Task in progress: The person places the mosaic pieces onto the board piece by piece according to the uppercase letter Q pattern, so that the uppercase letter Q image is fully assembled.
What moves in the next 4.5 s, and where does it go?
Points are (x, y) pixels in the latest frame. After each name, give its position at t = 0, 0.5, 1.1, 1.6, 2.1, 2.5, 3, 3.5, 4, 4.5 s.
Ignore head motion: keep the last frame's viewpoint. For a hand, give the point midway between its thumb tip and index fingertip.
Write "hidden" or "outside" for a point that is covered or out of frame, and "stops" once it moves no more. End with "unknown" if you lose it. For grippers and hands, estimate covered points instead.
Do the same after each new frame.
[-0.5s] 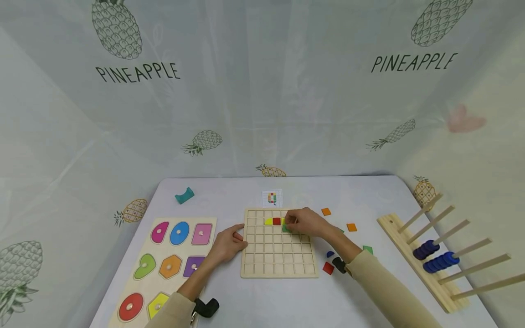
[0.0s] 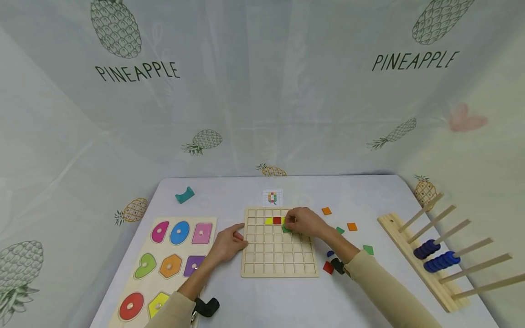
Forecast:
right hand: (288, 230) (287, 230) (287, 229) (286, 230) (286, 230) (292, 228) (319, 232) (352, 240) (370, 253) (369, 253)

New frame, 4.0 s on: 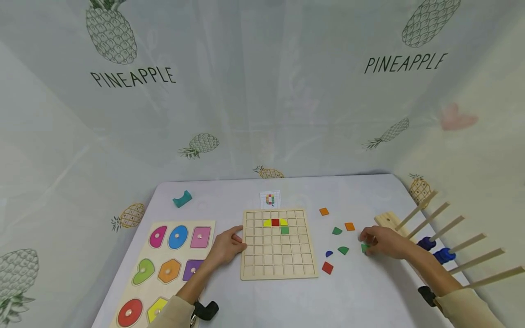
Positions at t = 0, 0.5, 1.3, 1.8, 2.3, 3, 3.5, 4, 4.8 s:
light green square tile: (365, 248) (361, 247) (352, 239) (339, 234) (325, 232) (309, 228) (296, 230) (287, 235) (284, 238)
right hand: (367, 251) (366, 251) (355, 242) (343, 236) (329, 233) (311, 230) (298, 231) (287, 236) (284, 241)

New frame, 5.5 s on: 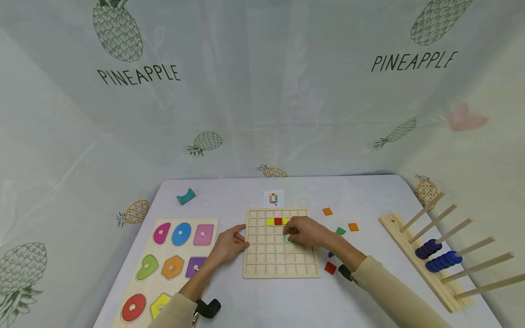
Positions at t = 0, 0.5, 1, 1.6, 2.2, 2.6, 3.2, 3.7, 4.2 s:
orange square tile: (327, 211) (327, 211) (327, 211) (327, 211) (327, 212) (326, 215) (318, 218) (310, 217) (299, 214)
right hand: (288, 241) (288, 241) (291, 239) (316, 221) (330, 215) (328, 219) (320, 221) (310, 219) (299, 214)

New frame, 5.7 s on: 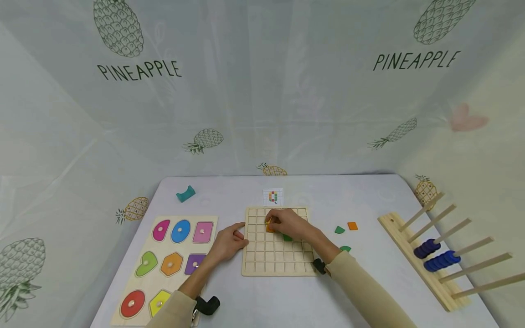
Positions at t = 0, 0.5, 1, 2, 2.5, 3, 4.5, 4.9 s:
right hand: (268, 227) (267, 229) (268, 229) (267, 231) (268, 230) (275, 228) (350, 226) (358, 231)

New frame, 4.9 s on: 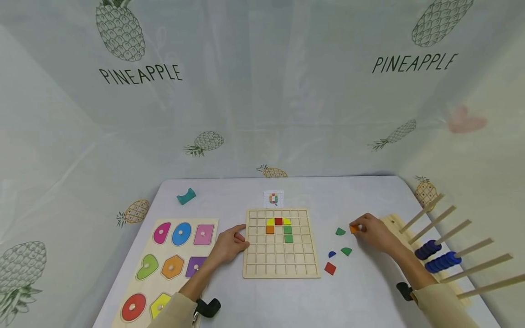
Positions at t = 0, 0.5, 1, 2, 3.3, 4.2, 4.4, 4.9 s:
orange square tile: (354, 228) (353, 225) (344, 224) (320, 218) (284, 224) (270, 238) stops
right hand: (358, 232) (355, 231) (345, 228) (319, 220) (282, 225) (269, 238) stops

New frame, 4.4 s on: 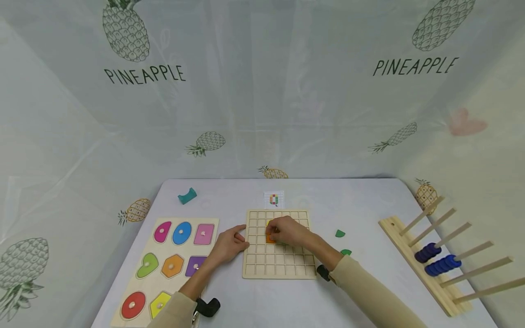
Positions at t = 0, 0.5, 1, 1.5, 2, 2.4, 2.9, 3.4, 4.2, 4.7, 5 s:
right hand: (269, 240) (269, 240) (270, 241) (270, 241) (283, 236) (305, 230) (333, 229) (343, 236) stops

